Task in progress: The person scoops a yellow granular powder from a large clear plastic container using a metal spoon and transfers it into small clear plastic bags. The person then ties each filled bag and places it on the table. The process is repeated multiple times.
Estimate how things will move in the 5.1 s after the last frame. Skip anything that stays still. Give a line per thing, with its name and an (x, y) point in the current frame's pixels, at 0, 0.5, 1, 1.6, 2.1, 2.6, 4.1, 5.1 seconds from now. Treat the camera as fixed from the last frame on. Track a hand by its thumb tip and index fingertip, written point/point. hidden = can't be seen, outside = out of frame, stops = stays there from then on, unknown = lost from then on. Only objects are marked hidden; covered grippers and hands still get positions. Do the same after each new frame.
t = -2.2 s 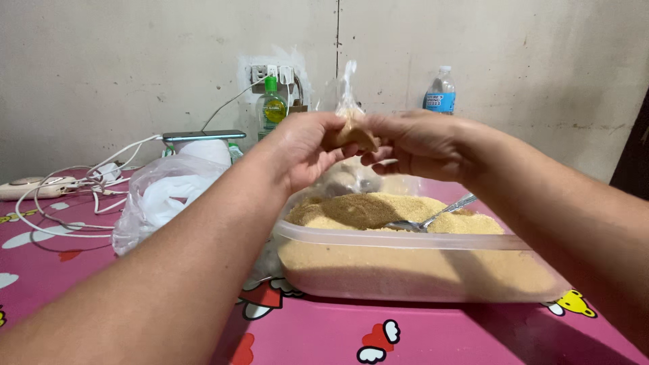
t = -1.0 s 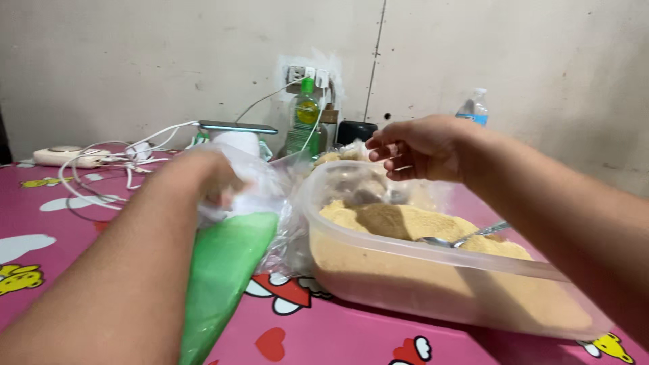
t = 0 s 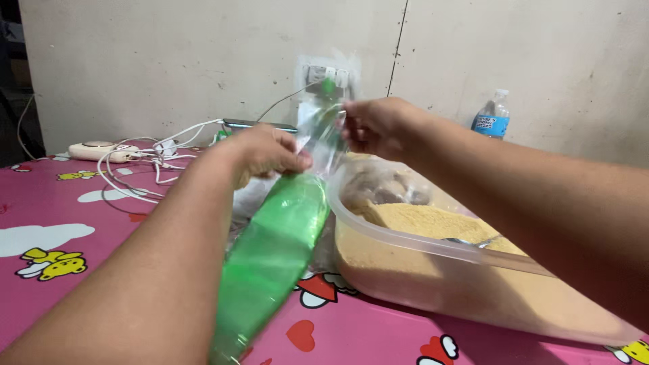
metal spoon: (479, 243) (479, 243) (479, 243) (479, 243) (479, 243) (479, 243) (487, 176) (492, 148)
green pack of plastic bags: (272, 253) (296, 278) stops
small clear plastic bag: (322, 137) (324, 117) (321, 146) (358, 157) (367, 174) (362, 184) (371, 194) (367, 203)
left hand: (309, 160)/(305, 157) (318, 123)/(316, 125) (307, 104)/(279, 132) (350, 118)/(342, 122) (363, 142)/(370, 142) (366, 142)/(370, 144) (384, 160)/(387, 161) (366, 149)/(366, 147)
right hand: (346, 105)/(342, 115) (364, 57)/(349, 86) (359, 117)/(359, 120) (377, 131)/(389, 125) (382, 169)/(374, 147) (486, 188)/(497, 198) (534, 152)/(525, 158) (527, 110)/(517, 116)

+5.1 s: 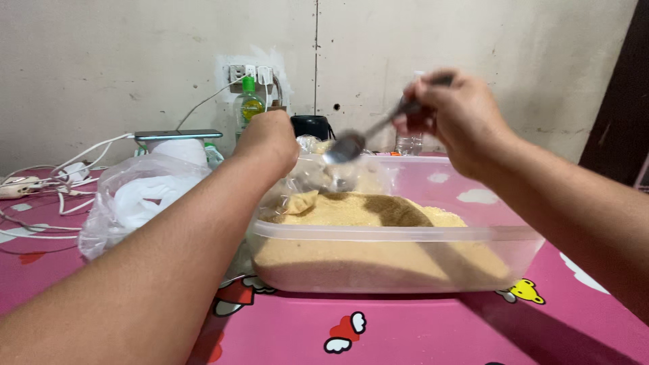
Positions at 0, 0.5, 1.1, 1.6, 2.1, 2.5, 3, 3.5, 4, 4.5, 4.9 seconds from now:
metal spoon: (377, 127) (364, 201) (372, 139) (338, 117) (372, 200) (376, 145) (350, 129) (397, 187) (406, 210) stops
small clear plastic bag: (296, 195) (293, 197) (299, 201) (298, 196) (303, 202) (303, 201) (305, 197) (303, 183) (343, 177) (338, 154) (322, 166)
left hand: (286, 141)/(287, 139) (285, 156)/(298, 151) (308, 158)/(320, 154) (297, 150)/(293, 151) (312, 161)/(308, 165) (312, 164)/(315, 166) (307, 146)/(303, 148) (313, 100)/(316, 104) (306, 52)/(302, 72) (353, 104)/(344, 132) (342, 135)/(343, 137)
right hand: (416, 87)/(408, 93) (389, 170)/(382, 180) (413, 101)/(406, 107) (364, 75)/(353, 84) (402, 157)/(396, 166) (429, 105)/(419, 113) (372, 86)/(363, 98) (402, 140)/(402, 155) (343, 69)/(331, 82) (375, 36)/(368, 52) (332, 90)/(325, 85)

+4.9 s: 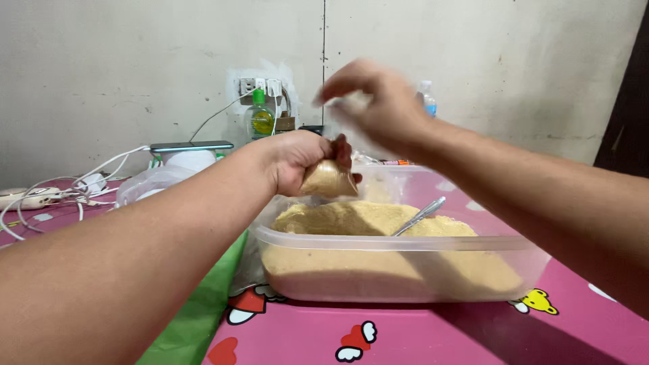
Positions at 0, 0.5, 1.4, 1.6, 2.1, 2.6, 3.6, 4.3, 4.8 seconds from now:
small clear plastic bag: (329, 176) (320, 174) (373, 68) (338, 141) (329, 145) (335, 145) (336, 148) (322, 131) (337, 136)
left hand: (348, 145)/(350, 147) (330, 121)/(332, 153) (346, 62)/(353, 59) (333, 112)/(341, 118) (317, 128)/(321, 123) (325, 120)/(334, 127) (323, 112)/(336, 122) (322, 118)/(322, 127) (329, 124)/(333, 136)
right hand: (337, 102)/(330, 97) (344, 133)/(352, 160) (348, 110)/(347, 122) (355, 108)/(348, 117) (333, 133)/(337, 128) (331, 123)/(341, 127) (334, 113)/(333, 122) (340, 112)/(337, 143) (340, 109)/(335, 138)

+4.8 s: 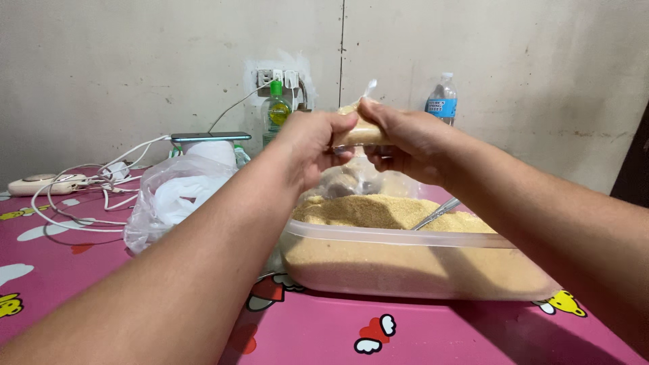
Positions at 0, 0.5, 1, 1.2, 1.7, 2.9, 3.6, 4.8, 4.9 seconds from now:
green pack of plastic bags: (232, 284) (232, 284) (232, 284) (191, 299) (208, 294) stops
small clear plastic bag: (360, 128) (355, 105) (357, 149) stops
small clear plastic bag: hidden hidden hidden (248, 198) (269, 150) (330, 136) (282, 156) (326, 146) (316, 140)
empty clear plastic bag: hidden hidden hidden hidden hidden (206, 222) (256, 320) stops
left hand: (352, 115)/(355, 128) (293, 133)/(291, 121) (248, 208)/(220, 209) (248, 209)/(231, 215) (259, 119)/(247, 131) (187, 116)/(166, 115) (296, 117)/(293, 125) (330, 106)/(326, 98) (312, 106)/(303, 103)
right hand: (364, 100)/(357, 130) (361, 108)/(353, 131) (312, 116)/(322, 140) (293, 134)/(303, 153) (284, 133)/(293, 143) (334, 98)/(337, 118) (346, 118)/(338, 132) (341, 93)/(340, 112) (335, 106)/(341, 110)

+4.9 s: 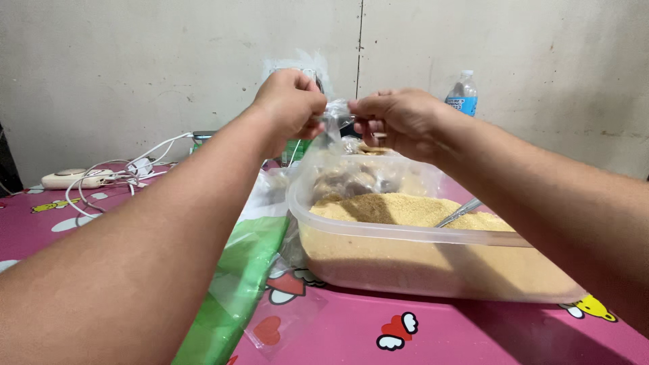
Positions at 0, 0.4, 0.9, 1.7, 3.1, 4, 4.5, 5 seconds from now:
metal spoon: (456, 214) (456, 214) (437, 229) (426, 175) (381, 154) (423, 127) (441, 222) (455, 164)
small clear plastic bag: (333, 137) (329, 158) (342, 181) (342, 183) (345, 192) (335, 201) (355, 195) (365, 199)
left hand: (329, 103)/(320, 100) (328, 116)/(330, 116) (345, 149)/(352, 148) (346, 151)/(357, 152) (354, 151)/(356, 150) (338, 165)/(335, 161) (359, 164)/(353, 164) (368, 171)/(380, 166)
right hand: (352, 102)/(358, 107) (344, 144)/(332, 132) (459, 220)/(451, 214) (460, 165)/(449, 167) (395, 146)/(388, 141) (459, 135)/(453, 133) (459, 217)/(456, 214) (491, 157)/(488, 157)

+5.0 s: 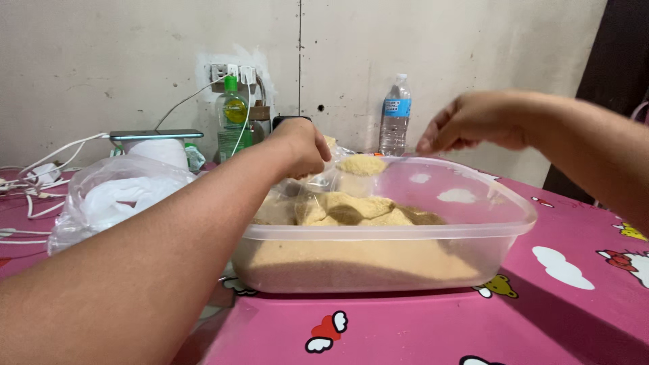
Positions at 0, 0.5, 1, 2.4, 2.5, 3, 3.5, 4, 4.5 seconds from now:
metal spoon: (392, 160) (351, 156) (301, 133) (341, 143) (340, 140) (337, 140) (338, 143) (381, 191) (414, 217)
small clear plastic bag: (312, 198) (322, 201) (277, 194) (289, 203) (284, 202) (281, 201) (281, 201) (272, 196) (315, 182)
left hand: (314, 170)/(326, 164) (329, 172)/(339, 166) (264, 147)/(264, 147) (316, 168)/(320, 163) (314, 164)/(313, 164) (313, 168)/(301, 169) (303, 169)/(293, 168) (295, 140)/(288, 140) (288, 90)/(283, 107)
right hand: (425, 152)/(423, 152) (370, 137)/(370, 131) (332, 114)/(327, 117) (357, 125)/(361, 120) (353, 124)/(357, 118) (352, 124)/(356, 119) (354, 127)/(361, 124) (390, 164)/(394, 158) (311, 98)/(314, 115)

